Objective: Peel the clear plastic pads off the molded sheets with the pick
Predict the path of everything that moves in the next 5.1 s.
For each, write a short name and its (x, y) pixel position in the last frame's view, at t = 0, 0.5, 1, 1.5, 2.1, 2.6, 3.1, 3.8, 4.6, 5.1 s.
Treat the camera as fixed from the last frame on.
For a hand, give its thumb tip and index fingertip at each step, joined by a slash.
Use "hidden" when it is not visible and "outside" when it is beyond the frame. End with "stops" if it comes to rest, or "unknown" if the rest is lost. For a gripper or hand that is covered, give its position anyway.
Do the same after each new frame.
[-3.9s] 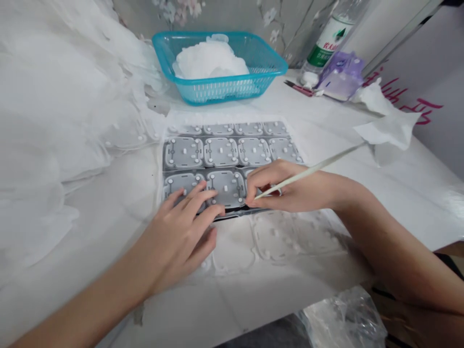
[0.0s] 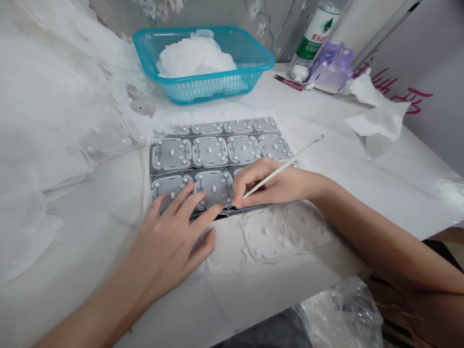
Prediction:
long pale green pick with blade tip: (280, 169) (269, 166) (267, 171) (272, 160) (296, 165) (290, 162) (313, 158) (333, 171) (340, 156) (356, 158)
translucent molded sheet of plastic pads: (231, 184) (232, 185) (232, 184) (232, 184) (232, 184) (232, 184) (231, 183) (233, 174) stops
left hand: (209, 228)/(219, 208) (207, 229)/(219, 209) (208, 229)/(218, 210) (207, 229)/(226, 210) (207, 229)/(226, 211) (205, 232)/(216, 213) (201, 230)/(209, 215) (244, 212)/(249, 204) stops
right hand: (240, 208)/(239, 209) (241, 208)/(238, 204) (245, 214)/(242, 212) (246, 203)/(244, 199) (248, 203)/(246, 207) (247, 203)/(247, 203) (261, 195)/(263, 193) (271, 194)/(280, 200) (285, 189)/(295, 193) (292, 186)/(300, 191)

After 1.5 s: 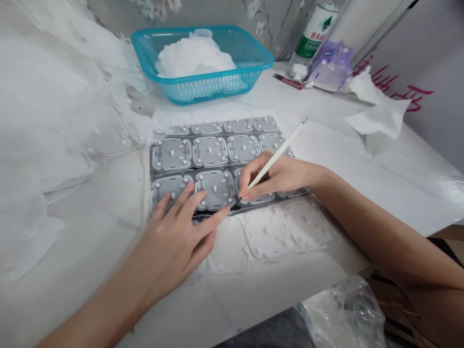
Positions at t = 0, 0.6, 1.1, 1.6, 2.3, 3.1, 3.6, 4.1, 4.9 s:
long pale green pick with blade tip: (273, 159) (296, 164) (291, 161) (313, 157) (334, 169) (341, 155) (357, 156) (322, 168) (358, 139)
translucent molded sheet of plastic pads: (232, 184) (232, 183) (232, 184) (232, 183) (234, 174) (233, 173) (233, 173) (232, 174) (226, 169)
left hand: (208, 229)/(227, 210) (208, 229)/(227, 211) (206, 232)/(217, 213) (202, 230)/(209, 215) (244, 212)/(250, 204) (243, 210)/(253, 202) (243, 210)/(253, 203) (241, 216)/(268, 209) (230, 188)/(236, 168)
right hand: (247, 202)/(245, 199) (249, 203)/(247, 206) (248, 202)/(247, 203) (261, 195)/(264, 192) (271, 193)/(280, 199) (286, 188)/(295, 192) (293, 185)/(301, 190) (271, 195)/(274, 199) (295, 176)/(296, 177)

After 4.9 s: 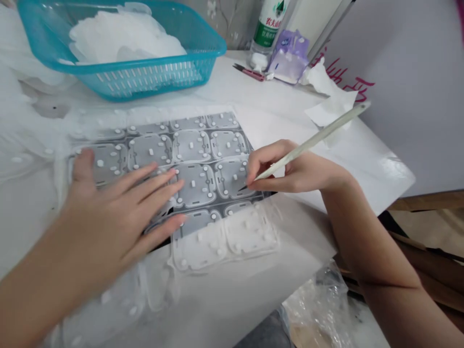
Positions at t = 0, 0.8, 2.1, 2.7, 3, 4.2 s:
long pale green pick with blade tip: (307, 145) (311, 164) (303, 160) (348, 129) (327, 146) (234, 130)
translucent molded sheet of plastic pads: (173, 189) (170, 185) (173, 186) (174, 192) (174, 189) (154, 188)
left hand: (177, 213)/(187, 184) (227, 233)/(230, 203) (226, 233)/(231, 205) (196, 199)/(197, 170) (182, 168)/(173, 137) (111, 274)/(123, 222)
right hand: (252, 188)/(253, 189) (250, 194)/(256, 201) (250, 195)/(256, 199) (273, 174)/(279, 171) (257, 160)/(262, 156) unknown

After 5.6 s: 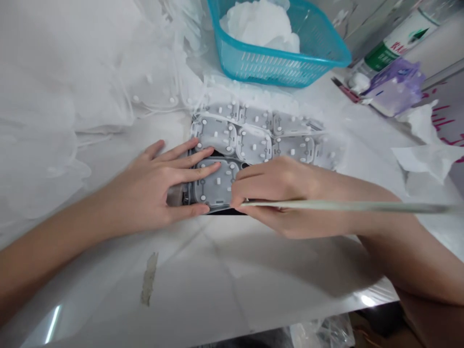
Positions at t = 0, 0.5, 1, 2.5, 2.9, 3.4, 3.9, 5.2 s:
long pale green pick with blade tip: (341, 205) (332, 166) (344, 168) (296, 165) (306, 185) (324, 190) (383, 183) (411, 201)
translucent molded sheet of plastic pads: (265, 152) (265, 150) (265, 150) (265, 150) (264, 151) (266, 151) (276, 148) (275, 141)
left hand: (208, 206)/(221, 166) (208, 208)/(221, 166) (209, 209)/(222, 166) (210, 207)/(220, 167) (209, 209)/(221, 166) (206, 206)/(222, 165) (206, 201)/(234, 190) (272, 233)/(286, 197)
right hand: (244, 205)/(259, 222) (253, 199)/(254, 212) (260, 196)/(263, 213) (235, 204)/(236, 211) (231, 205)/(230, 214) (240, 204)/(247, 222) (309, 198)/(312, 201) (321, 197)/(321, 206)

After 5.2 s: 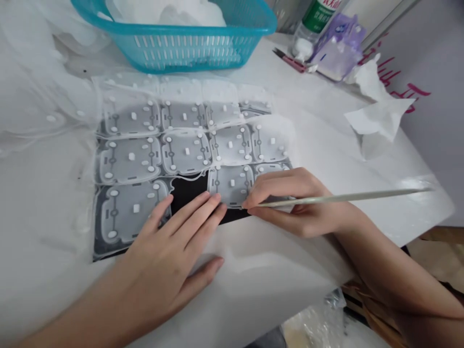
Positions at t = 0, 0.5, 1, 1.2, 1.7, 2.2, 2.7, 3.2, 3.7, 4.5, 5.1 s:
long pale green pick with blade tip: (336, 198) (341, 196) (343, 216) (349, 218) (365, 184) (357, 178) (369, 176) (358, 188) (373, 186) (369, 184) (366, 181)
left hand: (218, 257)/(227, 211) (215, 256)/(226, 217) (216, 255)/(226, 217) (217, 256)/(227, 217) (219, 255)/(232, 214) (229, 253)/(240, 217) (229, 253)/(239, 220) (229, 252)/(239, 214) (229, 252)/(237, 218) (229, 253)/(241, 213) (229, 253)/(239, 218)
right hand: (255, 207)/(255, 219) (254, 210)/(251, 218) (250, 214)/(244, 221) (255, 213)/(248, 221) (278, 209)/(278, 216) (272, 210)/(267, 212) (276, 207)/(272, 212) (275, 212)/(270, 216) (280, 211)/(276, 215) (279, 212)/(274, 216) (281, 210)/(273, 211)

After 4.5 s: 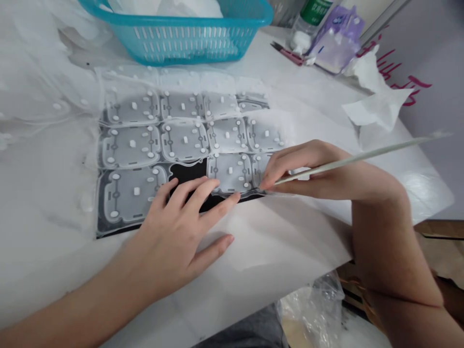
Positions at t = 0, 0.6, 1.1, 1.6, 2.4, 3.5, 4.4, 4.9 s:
long pale green pick with blade tip: (354, 159) (351, 157) (319, 174) (340, 222) (333, 224) (351, 144) (385, 129) (374, 143)
translucent molded sheet of plastic pads: (200, 137) (200, 136) (200, 136) (200, 137) (197, 139) (199, 137) (191, 130) (193, 131)
left hand: (224, 235)/(236, 198) (224, 235)/(234, 202) (225, 234)/(236, 203) (226, 235)/(227, 210) (226, 233)/(233, 209) (226, 234)/(236, 193) (249, 216)/(257, 183) (251, 217)/(261, 191)
right hand: (271, 192)/(266, 197) (272, 191)/(266, 193) (246, 195)/(247, 201) (241, 198)/(240, 209) (236, 197)/(237, 211) (293, 111)/(285, 116) (378, 77)/(330, 83) (272, 150)/(280, 184)

